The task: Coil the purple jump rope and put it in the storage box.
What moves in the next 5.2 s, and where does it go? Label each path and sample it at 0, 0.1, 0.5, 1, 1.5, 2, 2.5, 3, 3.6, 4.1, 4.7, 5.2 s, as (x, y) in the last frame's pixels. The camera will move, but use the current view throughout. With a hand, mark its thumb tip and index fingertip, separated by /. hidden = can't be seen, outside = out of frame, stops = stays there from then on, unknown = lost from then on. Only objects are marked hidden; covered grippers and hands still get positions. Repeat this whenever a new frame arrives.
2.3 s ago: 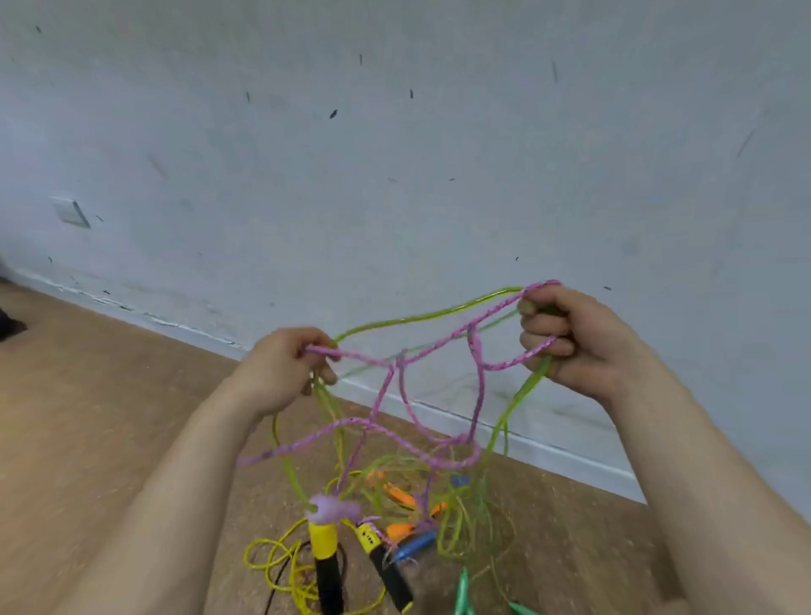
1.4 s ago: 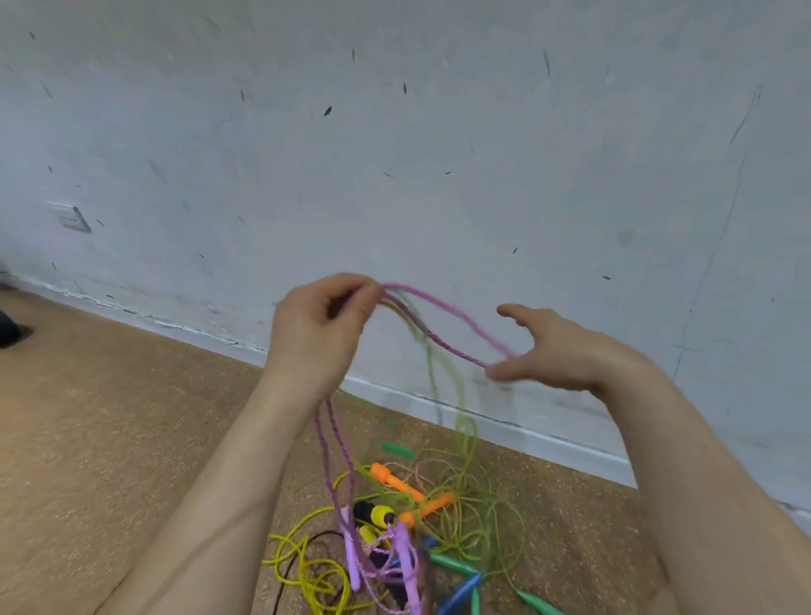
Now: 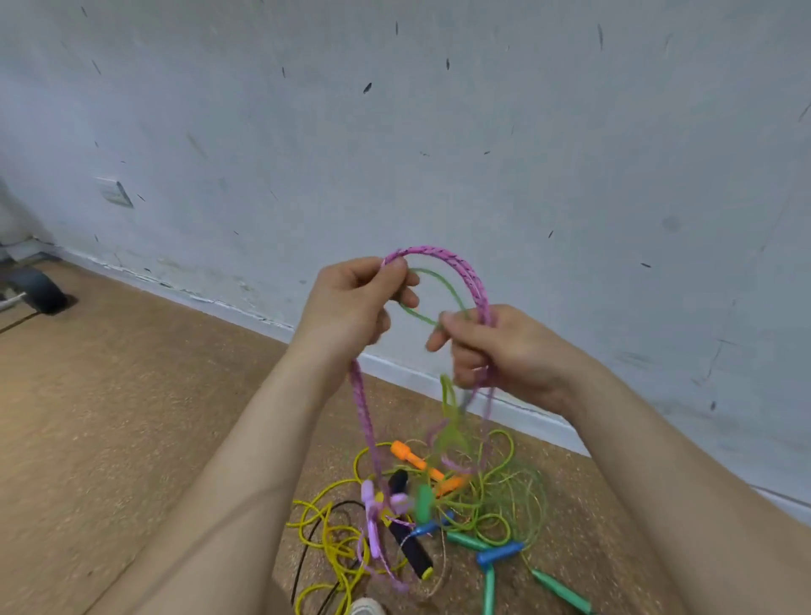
purple jump rope with black and yellow handles: (412, 317) (417, 327) (429, 339) (416, 363) (389, 363) (461, 356) (406, 341) (442, 352) (506, 404) (442, 390) (469, 444) (439, 467)
lime jump rope with lilac handles: (456, 476) (475, 485) (498, 508) stops
green jump rope with green handles: (463, 488) (507, 485) (544, 466) (560, 563) stops
left hand: (402, 261)/(416, 285) (398, 289)/(397, 311) (319, 351)/(313, 373) (381, 238)/(406, 256) (228, 233)/(254, 240) (352, 308)/(328, 278) (286, 233)/(298, 234) (287, 273)/(304, 291) (519, 419)/(500, 426) (393, 124)/(421, 159) (400, 319)/(392, 287) (413, 463)/(420, 532)
right hand: (437, 317)/(431, 347) (483, 285)/(488, 309) (620, 284)/(632, 293) (377, 418)/(381, 399) (442, 385)/(458, 406) (504, 321)/(493, 343) (501, 344)/(482, 328) (525, 320)/(541, 347) (500, 294)/(487, 336) (443, 413)/(439, 312) (438, 238)/(437, 257) (485, 167)/(479, 193)

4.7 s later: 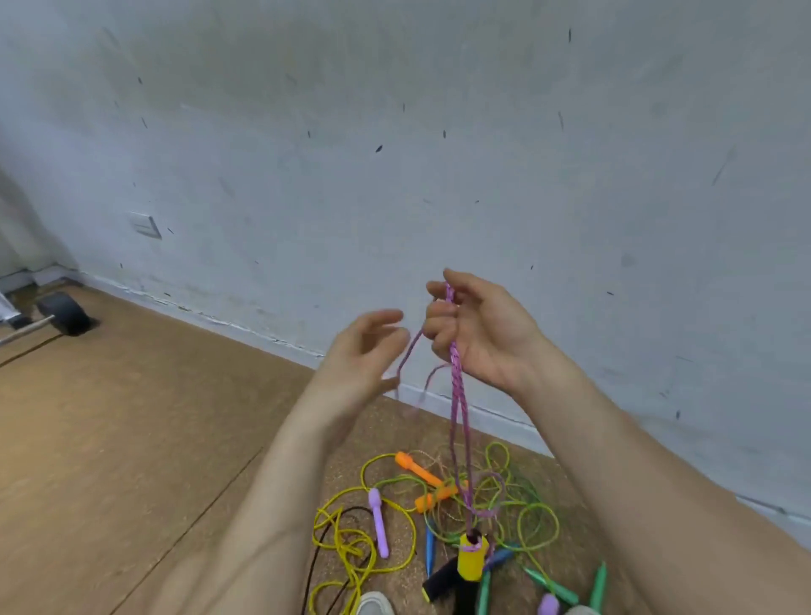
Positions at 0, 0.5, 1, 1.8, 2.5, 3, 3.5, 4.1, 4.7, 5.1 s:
purple jump rope with black and yellow handles: (460, 425) (439, 447) (421, 475) (415, 477) (420, 448) (279, 430) (365, 441) (444, 461) (444, 445) (440, 401)
left hand: (411, 336)/(404, 313) (419, 447)/(425, 495) (383, 347)/(404, 375) (362, 392)/(372, 416) (402, 342)/(410, 378) (234, 336)/(239, 354) (261, 485)/(281, 495) (411, 391)/(405, 396) (363, 373)/(353, 398) (217, 349)/(218, 343)
right hand: (437, 279)/(437, 293) (471, 227)/(468, 245) (446, 428)/(381, 467) (529, 333)/(523, 326) unknown

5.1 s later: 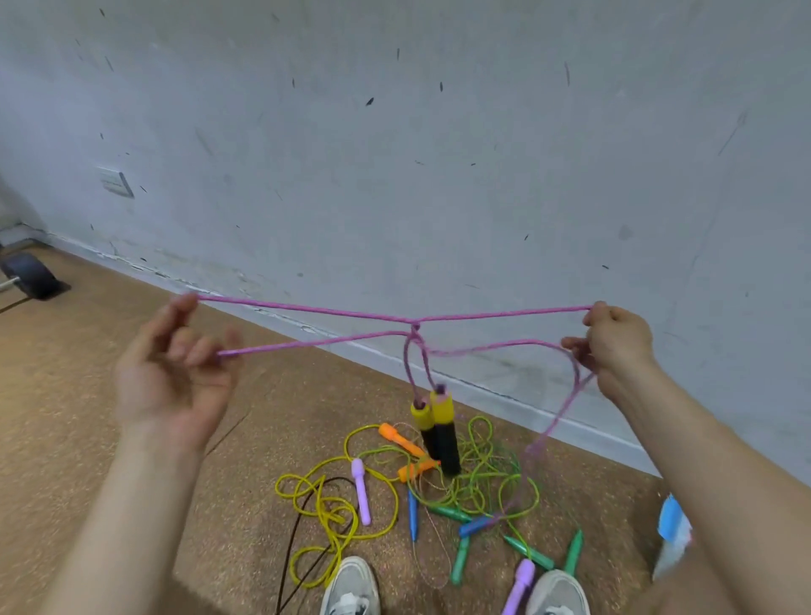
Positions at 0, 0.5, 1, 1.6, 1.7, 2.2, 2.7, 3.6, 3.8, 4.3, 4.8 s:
purple jump rope with black and yellow handles: (428, 368) (401, 414) (431, 500) (393, 385) (404, 393) (439, 367) (455, 432) (458, 342) (461, 348) (442, 335) (442, 333)
left hand: (184, 305)/(185, 298) (369, 352)/(353, 274) (432, 406)/(459, 377) (310, 256)/(331, 261) (237, 245)/(257, 239) (216, 327)/(191, 351) (358, 349)/(353, 325) (452, 271)/(457, 302) (456, 278)/(467, 303) (442, 278)/(448, 288) (443, 268)/(433, 311)
right hand: (603, 309)/(591, 318) (512, 279)/(497, 289) (426, 381)/(407, 384) (472, 377)/(468, 397) (500, 402)/(490, 411) (561, 354)/(538, 357) (464, 328)/(473, 355) (455, 309)/(440, 318) (458, 313)/(438, 318) (430, 350)/(414, 361) (427, 361)/(407, 362)

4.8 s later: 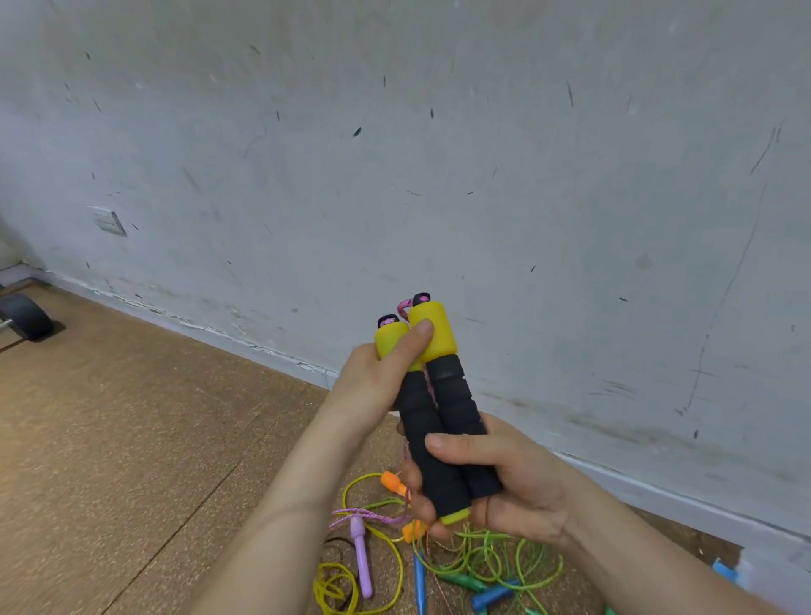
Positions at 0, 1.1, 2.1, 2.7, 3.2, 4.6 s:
purple jump rope with black and yellow handles: (437, 406) (478, 446) (452, 409) (469, 439) (473, 524) (450, 376)
left hand: (436, 324)/(428, 372) (458, 440)/(463, 436) (418, 430)/(423, 447) (420, 467)/(432, 460) (451, 504)/(444, 493) (424, 395)/(413, 396)
right hand: (418, 455)/(396, 444) (524, 466)/(509, 455) (477, 477)/(484, 459) (496, 485)/(496, 473) (513, 557)/(512, 540) (447, 429)/(452, 420)

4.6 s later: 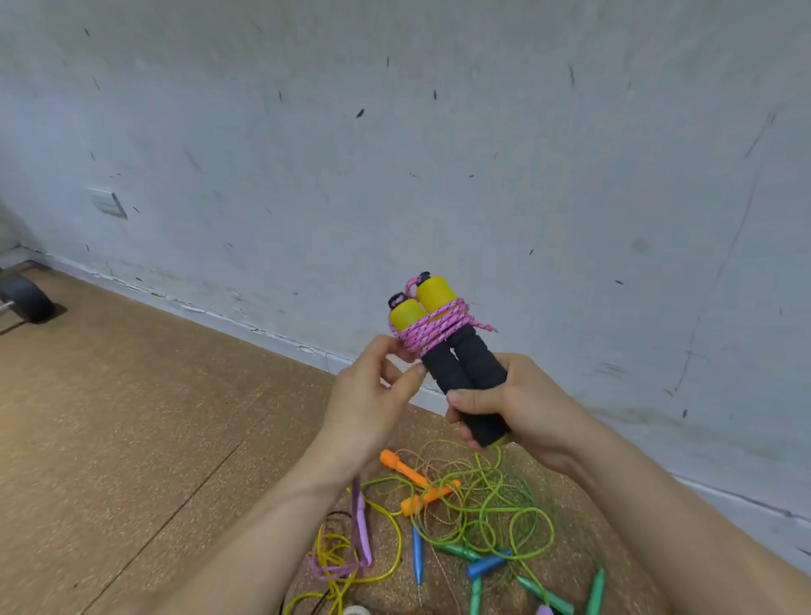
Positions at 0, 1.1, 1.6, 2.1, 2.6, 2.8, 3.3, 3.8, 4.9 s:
purple jump rope with black and yellow handles: (450, 349) (457, 385) (459, 491) (454, 471) (448, 383) (444, 346) (454, 329) (445, 373) (446, 393)
left hand: (425, 368)/(414, 368) (381, 442)/(403, 422) (455, 452)/(448, 435) (439, 419)/(436, 426) (407, 420)/(415, 428) (427, 386)/(432, 373) (417, 356)/(439, 374) (407, 433)/(416, 416) (416, 410)/(416, 407)
right hand: (447, 398)/(452, 389) (474, 428)/(479, 410) (495, 508)/(465, 480) (459, 440)/(457, 446) (482, 339)/(480, 394) (483, 315)/(467, 366) (494, 307)/(471, 347) (464, 339)/(493, 357) (475, 340)/(503, 373)

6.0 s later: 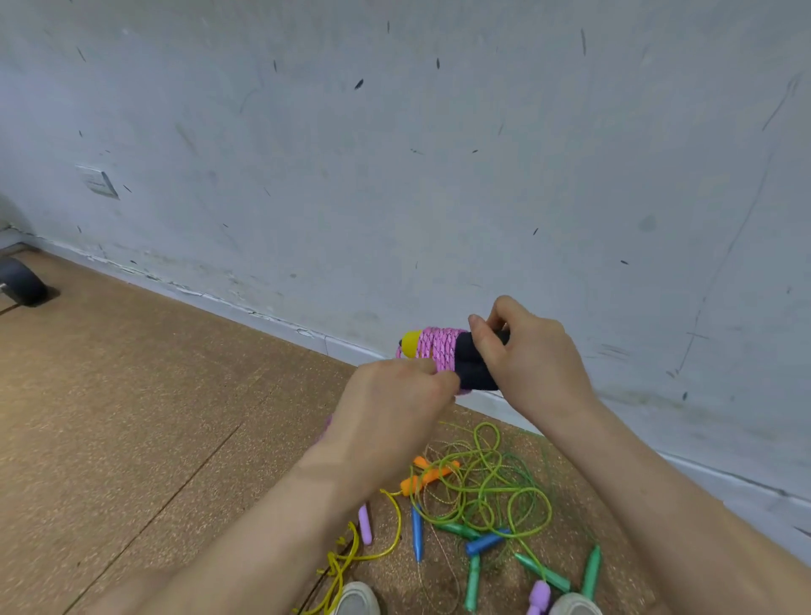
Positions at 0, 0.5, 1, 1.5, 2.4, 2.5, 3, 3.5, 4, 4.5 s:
purple jump rope with black and yellow handles: (454, 358) (459, 439) (455, 408) (451, 315) (445, 382) (446, 387) (438, 381) (423, 382) (409, 395) (448, 404)
left hand: (426, 423)/(430, 410) (458, 395)/(458, 396) (419, 384)/(433, 384) (450, 354)/(457, 360) (439, 388)/(431, 392) (449, 394)/(444, 387) (398, 374)/(372, 378) (409, 377)/(405, 384) (381, 355)/(408, 345) (415, 356)/(406, 325)
right hand: (472, 316)/(493, 338) (455, 370)/(489, 391) (495, 362)/(473, 355) (488, 296)/(487, 310) (451, 359)/(463, 352) (449, 366)/(461, 357) (466, 364)/(466, 355) (412, 437)/(412, 324) (395, 424)/(376, 354) (422, 378)/(407, 370)

